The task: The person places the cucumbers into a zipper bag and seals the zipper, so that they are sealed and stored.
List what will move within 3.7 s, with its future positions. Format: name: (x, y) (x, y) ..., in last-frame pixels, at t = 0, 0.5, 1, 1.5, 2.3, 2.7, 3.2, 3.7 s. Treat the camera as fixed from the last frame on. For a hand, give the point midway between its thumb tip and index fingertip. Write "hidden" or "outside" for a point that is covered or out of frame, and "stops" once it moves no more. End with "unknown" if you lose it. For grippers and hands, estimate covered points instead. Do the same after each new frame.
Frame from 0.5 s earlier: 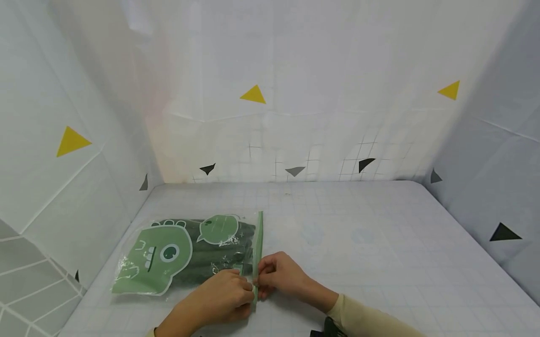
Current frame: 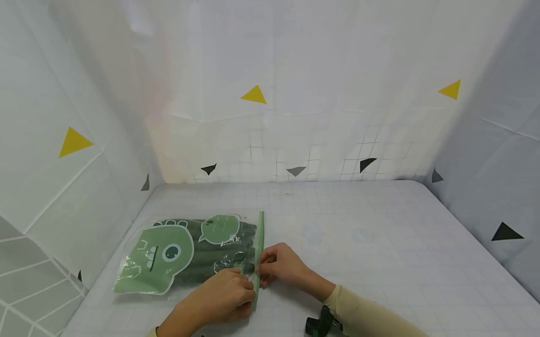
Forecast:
right hand: (261, 272) (262, 261) (263, 257) (264, 244) (265, 223) (267, 215) (268, 210) (290, 227)

